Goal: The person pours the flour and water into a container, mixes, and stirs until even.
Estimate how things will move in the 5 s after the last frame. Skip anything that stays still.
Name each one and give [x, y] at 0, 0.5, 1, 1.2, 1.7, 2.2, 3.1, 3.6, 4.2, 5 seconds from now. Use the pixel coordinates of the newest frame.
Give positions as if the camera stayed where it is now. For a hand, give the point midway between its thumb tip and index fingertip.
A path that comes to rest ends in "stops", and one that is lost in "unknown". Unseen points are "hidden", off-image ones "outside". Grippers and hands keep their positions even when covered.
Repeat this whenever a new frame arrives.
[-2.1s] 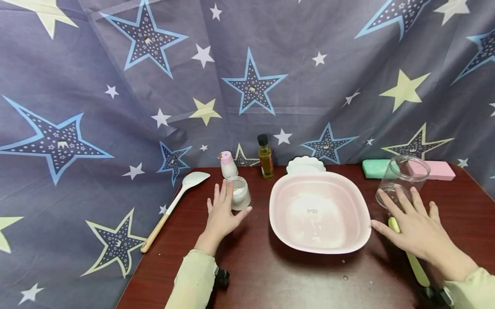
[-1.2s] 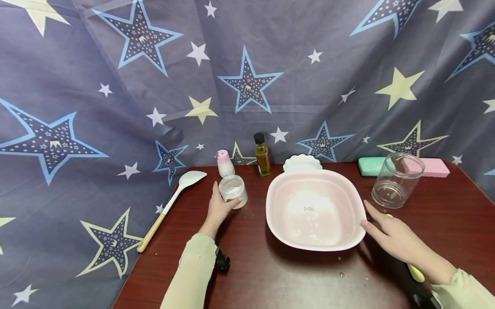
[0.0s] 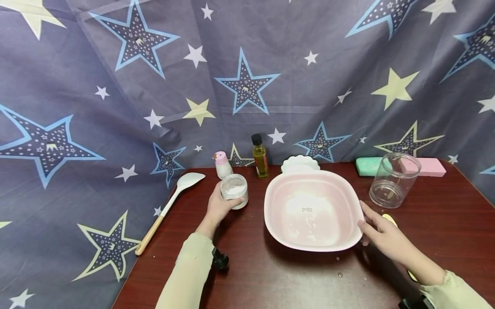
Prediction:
small jar of flour: [234, 191] [237, 186] [252, 182] [262, 181] [276, 181] [285, 184] [290, 185] [292, 185] [293, 186] [278, 176]
left hand: [231, 189] [236, 186] [249, 182] [256, 181] [269, 179] [278, 185] [286, 178] [288, 179] [287, 179] [274, 178]

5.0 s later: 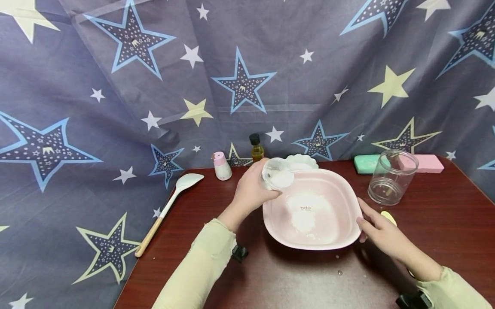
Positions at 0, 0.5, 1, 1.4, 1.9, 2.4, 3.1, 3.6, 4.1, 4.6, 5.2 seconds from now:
small jar of flour: [276, 175] [253, 175] [235, 187] [234, 197] stops
left hand: [272, 177] [249, 171] [233, 184] [231, 193] [229, 196] [223, 200] [240, 207] [267, 213] [270, 215] stops
right hand: [350, 207] [350, 208] [349, 208] [350, 208] [350, 207] [350, 207] [349, 208] [350, 208] [353, 207] [381, 197] [400, 181]

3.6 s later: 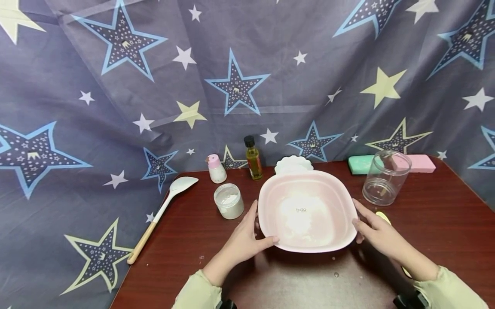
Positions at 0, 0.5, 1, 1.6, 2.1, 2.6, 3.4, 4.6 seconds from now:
large clear plastic cup: [387, 179] [387, 179] [387, 179] [387, 179] [386, 178] [385, 179] [368, 171] [343, 183]
right hand: [345, 209] [349, 208] [376, 197] [394, 181] [384, 173] [379, 173] [364, 174] [340, 181]

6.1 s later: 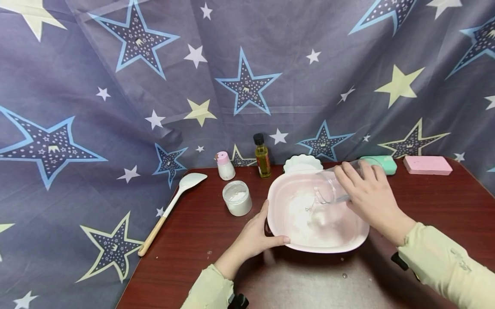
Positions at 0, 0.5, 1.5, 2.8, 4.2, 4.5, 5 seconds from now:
large clear plastic cup: [341, 184] [339, 182] [344, 177] [352, 179] [348, 176] [358, 170] [387, 163]
right hand: [337, 182] [333, 179] [337, 171] [342, 173] [339, 175] [352, 170] [381, 166]

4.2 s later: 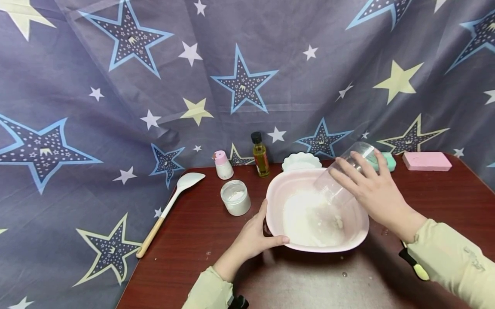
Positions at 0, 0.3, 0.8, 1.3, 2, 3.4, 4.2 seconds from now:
large clear plastic cup: [346, 174] [357, 169] [387, 161] [399, 171] stops
yellow plastic spoon: [418, 270] [418, 270] [418, 270] [418, 270] [418, 270] [392, 250] [390, 246]
right hand: [338, 173] [351, 168] [380, 164] [395, 167] [393, 175] [406, 254] [409, 257]

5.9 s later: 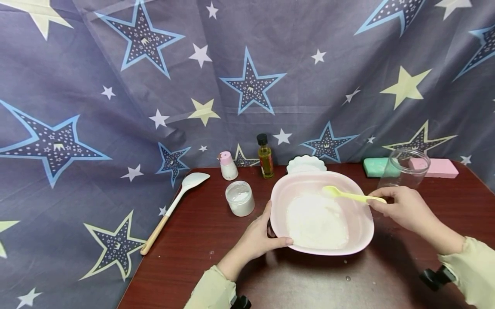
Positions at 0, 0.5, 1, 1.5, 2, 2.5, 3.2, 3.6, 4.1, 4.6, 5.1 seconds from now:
yellow plastic spoon: [353, 197] [350, 212] [346, 223] [324, 229] [311, 216] [330, 203] [356, 215] [343, 226] [320, 222] [319, 211] [340, 202]
right hand: [362, 200] [355, 208] [347, 217] [326, 220] [315, 212] [334, 200] [360, 208] [344, 217] [325, 215] [325, 208] [344, 200]

